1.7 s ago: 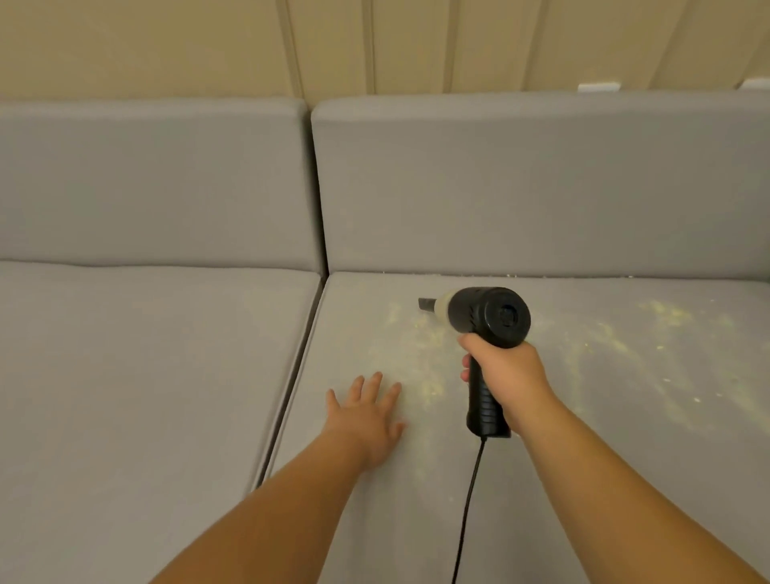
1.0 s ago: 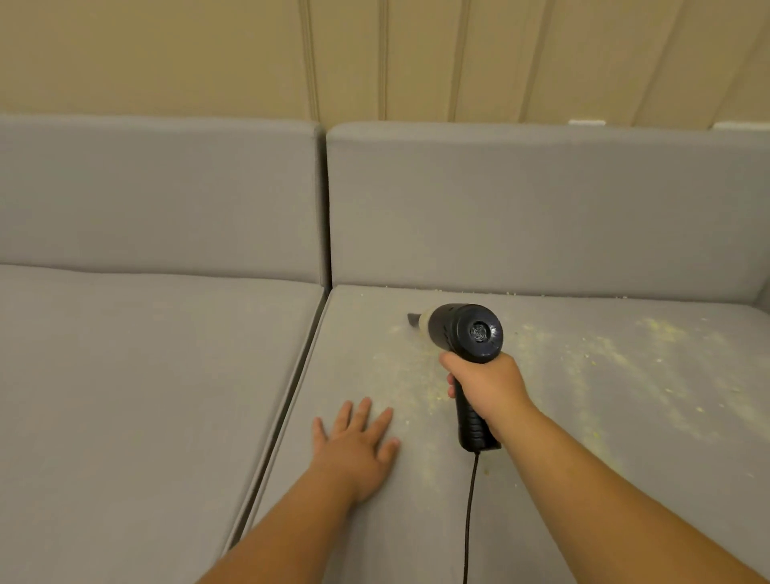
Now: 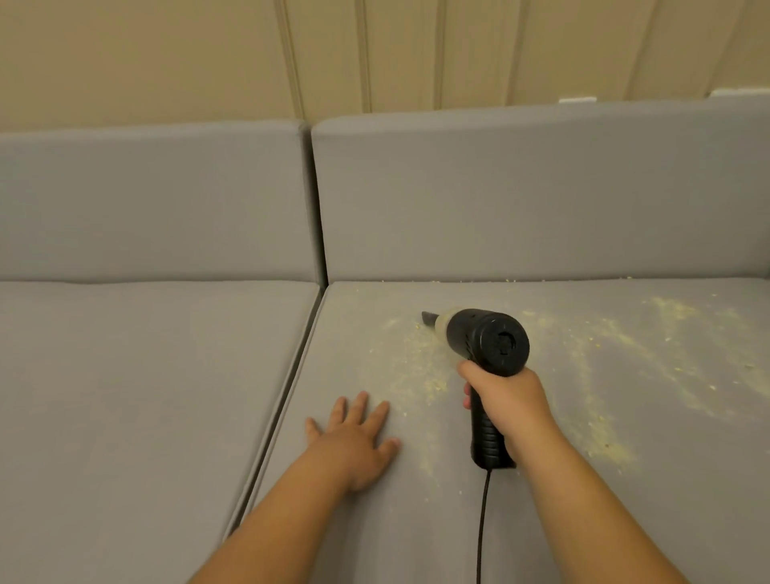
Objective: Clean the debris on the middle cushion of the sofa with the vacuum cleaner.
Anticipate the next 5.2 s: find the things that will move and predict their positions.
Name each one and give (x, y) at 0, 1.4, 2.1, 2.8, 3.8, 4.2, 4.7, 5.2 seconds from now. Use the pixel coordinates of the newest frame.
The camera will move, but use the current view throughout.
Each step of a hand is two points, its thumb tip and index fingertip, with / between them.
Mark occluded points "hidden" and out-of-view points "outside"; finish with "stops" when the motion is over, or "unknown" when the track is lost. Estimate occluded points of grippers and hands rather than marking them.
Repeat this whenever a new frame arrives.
black handheld vacuum cleaner: (487, 354) (389, 294) (479, 358) (461, 351) (434, 358) (418, 365) (478, 362) (459, 358)
left hand: (398, 436)/(386, 398) (380, 425)/(375, 387) (385, 443)/(380, 404) (393, 434)/(388, 396) (393, 436)/(387, 395) (366, 468)/(365, 419) (366, 504)/(366, 450) (368, 507)/(368, 455)
right hand: (461, 373)/(465, 383) (374, 312)/(380, 313) (456, 376)/(461, 386) (438, 370)/(443, 380) (412, 375)/(420, 388) (396, 384)/(402, 392) (448, 374)/(457, 378) (430, 370)/(438, 374)

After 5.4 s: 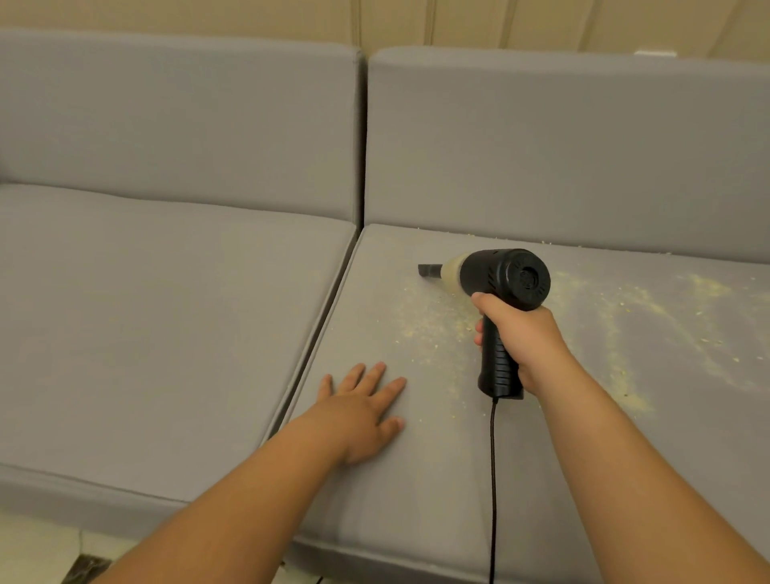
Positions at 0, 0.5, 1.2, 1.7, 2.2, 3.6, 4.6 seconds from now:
black handheld vacuum cleaner: (502, 290) (512, 315) (473, 308) (532, 326) (500, 327) (503, 345) (524, 381)
left hand: (401, 414)/(402, 373) (400, 419)/(394, 377) (400, 411)/(398, 370) (391, 414)/(390, 371) (399, 420)/(396, 371) (393, 417)/(394, 370) (375, 481)/(381, 418)
right hand: (473, 298)/(479, 304) (480, 325)/(486, 331) (445, 316)/(452, 329) (499, 340)/(507, 350) (472, 344)/(477, 353) (472, 370)/(476, 375) (491, 408)/(497, 414)

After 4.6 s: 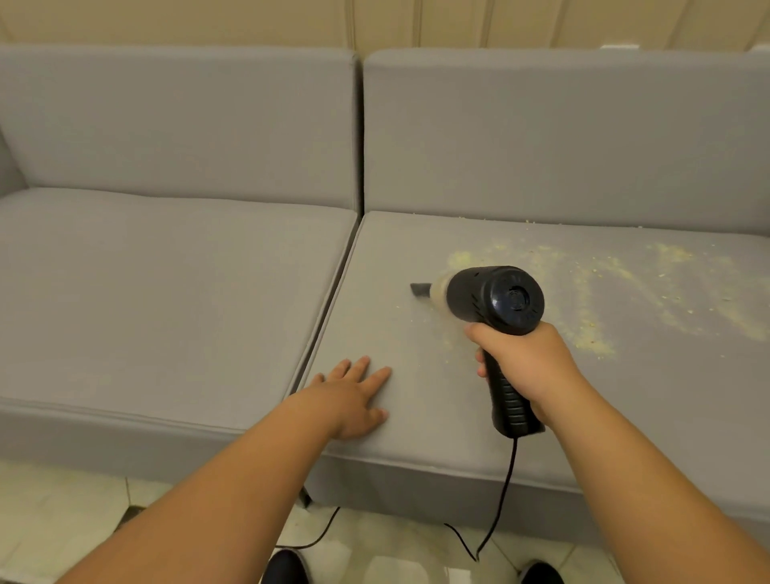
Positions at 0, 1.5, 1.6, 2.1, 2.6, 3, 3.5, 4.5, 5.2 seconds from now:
black handheld vacuum cleaner: (494, 312) (531, 327) (534, 330) (539, 355) (609, 381) (641, 424) (686, 412) (582, 328) (570, 277)
left hand: (384, 408)/(387, 364) (384, 412)/(386, 367) (384, 412)/(386, 367) (395, 411)/(394, 368) (432, 410)/(427, 363) (415, 420)/(397, 368) (443, 428)/(432, 375) (468, 375)/(464, 336) (461, 345)/(455, 317)
right hand: (470, 333)/(475, 339) (505, 350)/(512, 356) (509, 352)/(516, 355) (516, 384)/(518, 389) (580, 408)/(584, 413) (615, 465)/(623, 466) (654, 446)/(662, 456) (563, 354)/(575, 363) (546, 296)/(553, 310)

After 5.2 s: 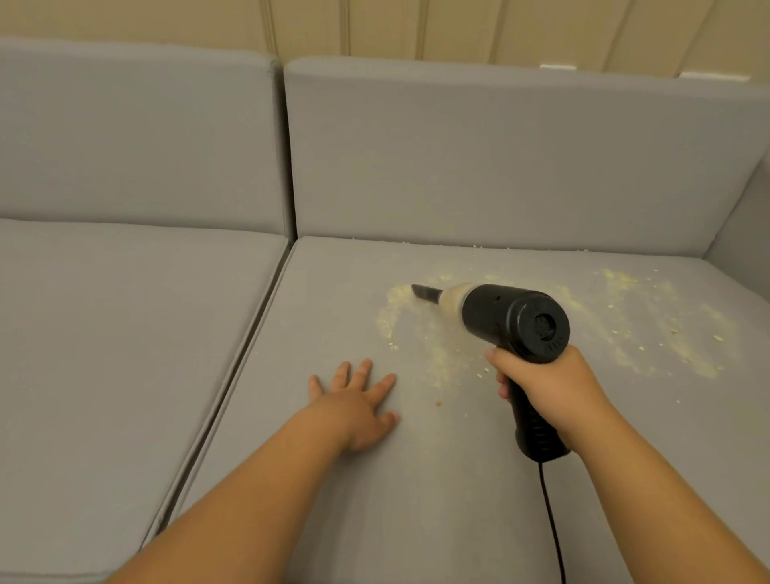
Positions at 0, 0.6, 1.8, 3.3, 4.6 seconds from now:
black handheld vacuum cleaner: (515, 335) (491, 303) (491, 326) (467, 325) (479, 351)
left hand: (397, 409)/(392, 370) (397, 406)/(394, 367) (383, 398)/(375, 359) (369, 409)/(360, 368) (366, 418)/(356, 377)
right hand: (489, 358)/(497, 375) (464, 315)/(471, 330) (462, 342)/(468, 352) (437, 340)/(441, 349) (443, 362)/(448, 372)

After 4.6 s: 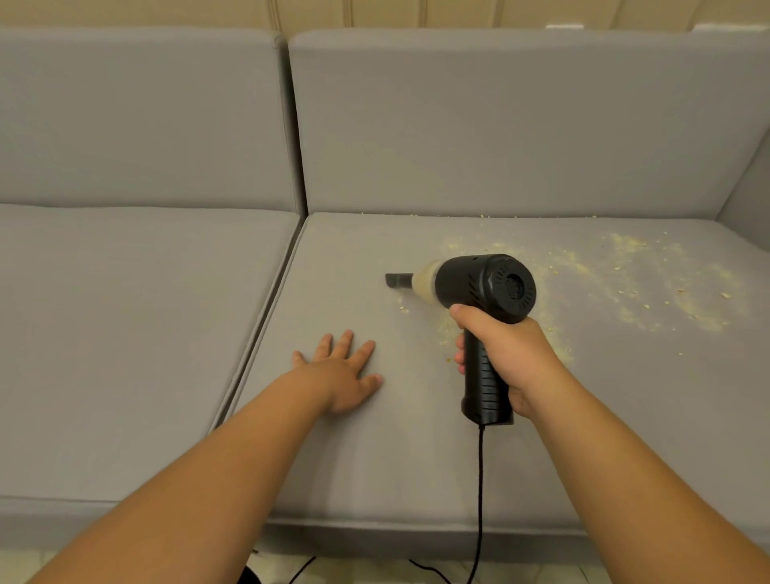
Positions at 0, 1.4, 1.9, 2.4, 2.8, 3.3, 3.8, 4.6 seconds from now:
black handheld vacuum cleaner: (484, 301) (514, 315) (501, 313) (464, 278) (566, 262) (548, 245) (546, 252) (529, 228)
left hand: (380, 373)/(370, 338) (381, 370)/(370, 339) (383, 370)/(373, 338) (389, 355)/(381, 325) (419, 360)/(413, 330) (437, 339)/(429, 311) (441, 330)/(430, 305) (441, 331)/(429, 306)
right hand: (450, 312)/(455, 322) (474, 320)/(476, 337) (462, 316)/(462, 339) (434, 277)/(439, 291) (533, 266)/(538, 272) (521, 252)/(525, 257) (519, 260)/(523, 268) (505, 239)/(512, 243)

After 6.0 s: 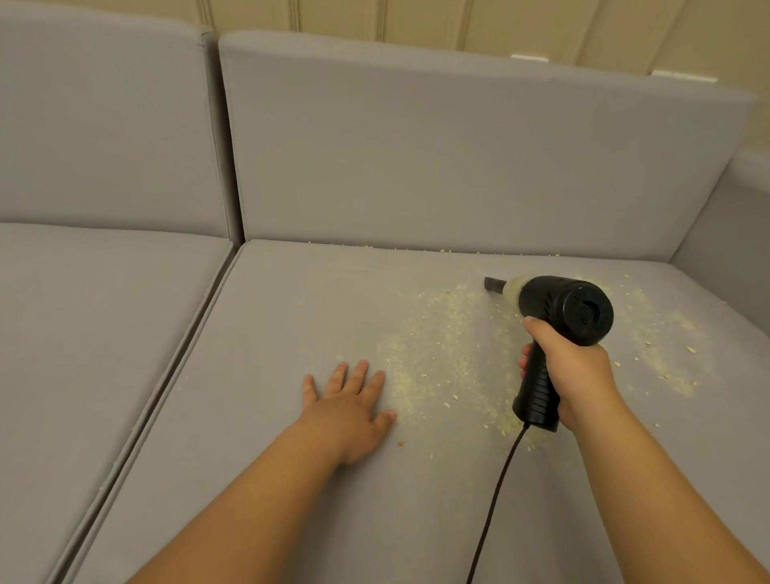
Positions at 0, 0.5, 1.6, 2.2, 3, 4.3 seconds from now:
black handheld vacuum cleaner: (556, 321) (559, 348) (536, 346) (509, 339) (557, 350) (590, 373)
left hand: (392, 406)/(381, 366) (395, 408)/(383, 367) (389, 412)/(382, 372) (388, 410)/(380, 372) (388, 442)/(379, 394) (386, 436)/(377, 392)
right hand: (522, 321)/(529, 329) (524, 351)/(525, 359) (498, 353)/(503, 363) (478, 343)/(476, 356) (520, 355)/(523, 366) (550, 368)/(550, 380)

